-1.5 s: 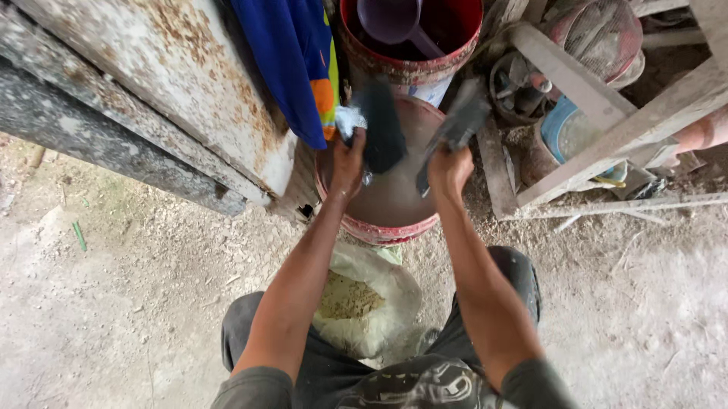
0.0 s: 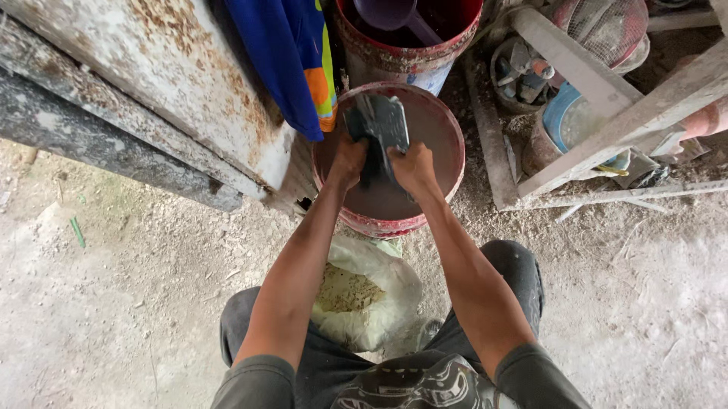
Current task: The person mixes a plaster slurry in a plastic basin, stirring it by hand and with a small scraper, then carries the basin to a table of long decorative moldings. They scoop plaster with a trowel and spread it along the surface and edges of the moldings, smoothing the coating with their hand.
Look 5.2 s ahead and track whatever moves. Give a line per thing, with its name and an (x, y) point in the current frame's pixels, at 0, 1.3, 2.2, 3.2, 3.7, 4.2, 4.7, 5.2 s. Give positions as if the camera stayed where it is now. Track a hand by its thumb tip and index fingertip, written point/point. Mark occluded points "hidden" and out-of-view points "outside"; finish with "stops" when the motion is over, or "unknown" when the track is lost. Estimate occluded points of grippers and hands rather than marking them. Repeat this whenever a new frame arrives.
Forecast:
large blue-gray metal scraper: (366, 136) (367, 123) (368, 142) (377, 131) (370, 125) (369, 125) (365, 137) (394, 139)
small dark notched scraper: (389, 130) (378, 165) (408, 150) (406, 133) (398, 151) (402, 142) (371, 127) (426, 122)
left hand: (375, 137)/(381, 133) (376, 116)/(382, 126) (366, 129)/(372, 130) (380, 148)/(384, 145) (376, 136)/(382, 123) (371, 128)/(372, 116) (358, 122)/(393, 131) (385, 152)/(381, 142)
right hand: (387, 144)/(398, 153) (368, 154)/(377, 113) (410, 127)/(413, 116) (391, 133)/(406, 122) (389, 144)/(399, 143) (394, 135)/(407, 130) (380, 145)/(376, 99) (409, 122)/(405, 117)

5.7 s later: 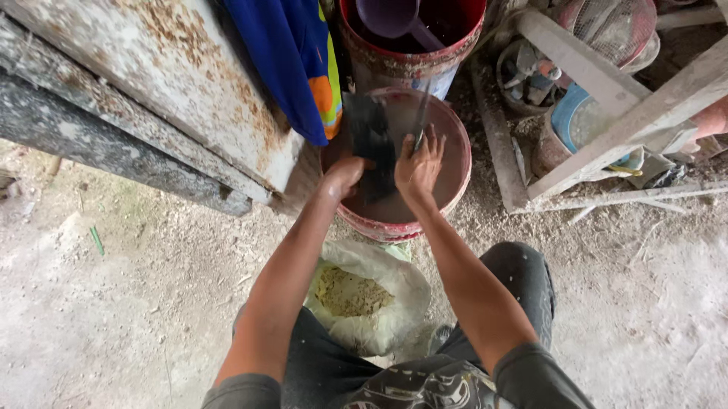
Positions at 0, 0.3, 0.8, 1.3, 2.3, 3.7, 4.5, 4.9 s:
large blue-gray metal scraper: (371, 143) (377, 160) (379, 138) (383, 134) (380, 132) (389, 133) stops
small dark notched scraper: (421, 123) (381, 144) (401, 143) (412, 139) (415, 137) (418, 143) (410, 150) (404, 145)
left hand: (378, 158)/(374, 153) (392, 161)/(401, 153) (387, 155)/(387, 135) (382, 155)/(385, 150) (389, 146)/(394, 134) (389, 151)/(386, 123) stops
right hand: (408, 132)/(416, 122) (392, 162)/(394, 144) (399, 155)/(407, 154) (398, 145)/(411, 156) (404, 145)/(420, 146) (403, 150)/(411, 151) (418, 137)/(429, 123) (410, 149)/(422, 132)

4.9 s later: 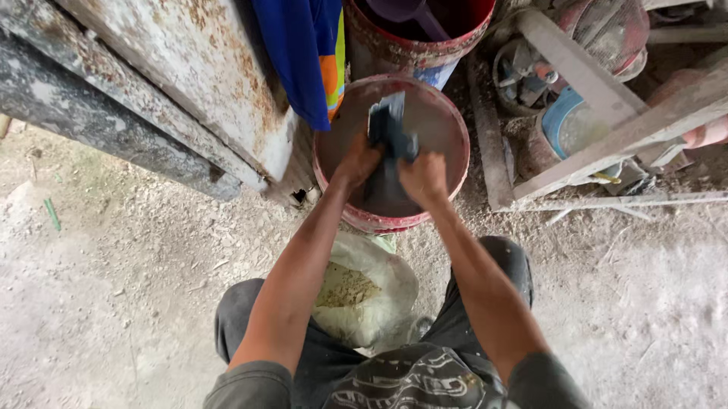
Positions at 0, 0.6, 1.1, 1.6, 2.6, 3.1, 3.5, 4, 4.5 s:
large blue-gray metal scraper: (381, 130) (386, 125) (375, 143) (384, 138) (371, 113) (362, 164) (370, 136) (373, 150) (380, 140)
small dark notched scraper: (399, 139) (419, 132) (384, 140) (407, 122) (404, 159) (385, 108) (403, 132) (385, 139) (394, 120)
left hand: (386, 144)/(386, 115) (387, 144)/(386, 117) (394, 148)/(398, 128) (392, 144)/(396, 120) (355, 116)/(367, 113) (364, 120)/(387, 145) (368, 136)/(373, 116) (386, 145)/(384, 109) (393, 151)/(386, 103)
right hand: (405, 142)/(419, 126) (412, 138)/(421, 141) (396, 153)/(393, 142) (404, 135)/(415, 140) (408, 140)/(399, 145) (386, 127)/(395, 91) (396, 122)/(410, 115) (386, 159)/(394, 144) (400, 144)/(396, 125)

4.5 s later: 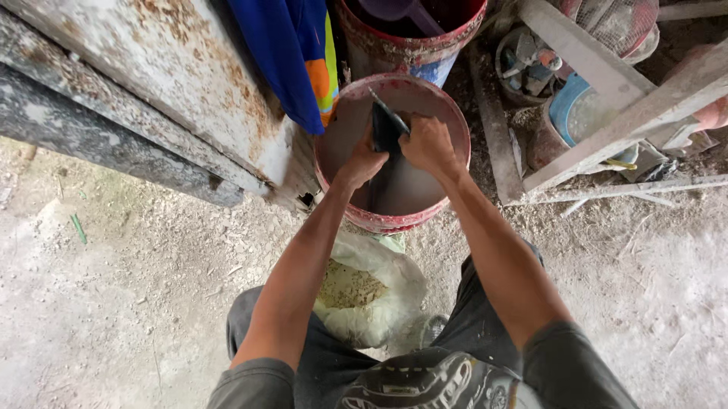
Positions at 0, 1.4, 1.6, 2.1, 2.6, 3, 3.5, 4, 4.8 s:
large blue-gray metal scraper: (381, 139) (371, 124) (384, 124) (380, 121) (369, 114) (367, 130) (380, 136) (376, 146) (377, 141)
small dark notched scraper: (392, 118) (397, 135) (418, 118) (406, 139) (401, 145) (436, 131) (398, 138) (383, 134) (377, 127)
left hand: (395, 149)/(385, 101) (380, 136)/(383, 103) (383, 139)/(388, 105) (377, 135)/(387, 122) (368, 127)/(372, 118) (364, 118)/(328, 92) (382, 132)/(380, 135) (378, 129)/(367, 137) (389, 135)/(377, 138)
right hand: (400, 142)/(396, 123) (397, 130)/(419, 103) (404, 122)/(423, 116) (404, 140)/(419, 142) (390, 136)/(406, 131) (426, 128)/(441, 110) (386, 169)/(381, 127) (384, 95)/(386, 104) (379, 83)/(385, 91)

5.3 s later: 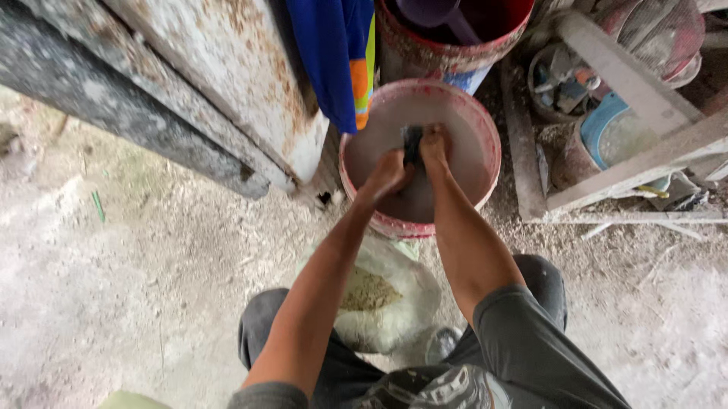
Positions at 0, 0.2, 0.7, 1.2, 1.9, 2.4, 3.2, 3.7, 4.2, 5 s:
large blue-gray metal scraper: (409, 150) (395, 136) (399, 121) (471, 114) hidden hidden hidden hidden hidden hidden
small dark notched scraper: (415, 140) (401, 127) (403, 122) (446, 120) (479, 90) outside hidden hidden outside outside
left hand: (422, 155)/(413, 141) (411, 143)/(399, 143) (398, 125)/(388, 132) (416, 152)/(423, 147) (487, 240)/(490, 199) (565, 384)/(520, 322) unknown
right hand: (419, 102)/(422, 105) (399, 120)/(403, 102) (394, 179)/(405, 118) (428, 109)/(425, 136) (491, 109)/(492, 101) outside unknown

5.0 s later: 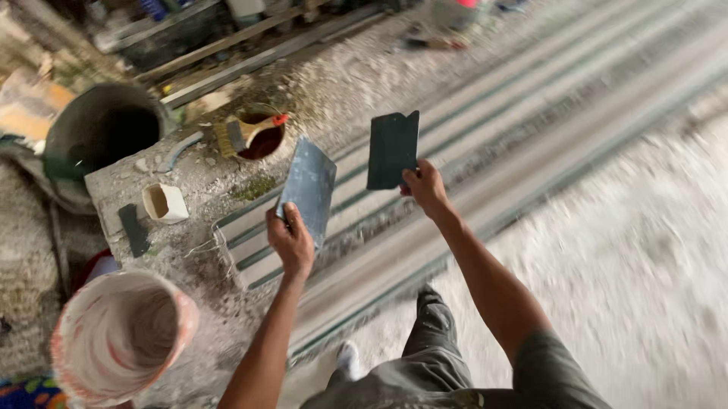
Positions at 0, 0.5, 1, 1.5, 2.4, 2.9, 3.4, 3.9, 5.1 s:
large blue-gray metal scraper: (307, 191) (334, 51) (402, 10) (405, 24) (342, 100) hidden hidden hidden hidden
small dark notched scraper: (392, 151) (341, 100) (334, 97) (334, 97) (334, 97) hidden hidden hidden hidden
blue cloth with orange and yellow patches: (25, 395) (25, 395) (25, 395) (25, 395) (25, 395) (25, 395) outside (44, 408) outside
left hand: (290, 204)/(293, 211) (304, 130)/(299, 128) (396, 112)/(386, 86) (367, 157)/(351, 139) (183, 356)/(137, 367) outside outside outside outside
right hand: (402, 169)/(402, 167) (347, 95)/(355, 93) (376, 58)/(375, 56) (387, 55)/(401, 36) (167, 337)/(147, 301) outside outside outside outside

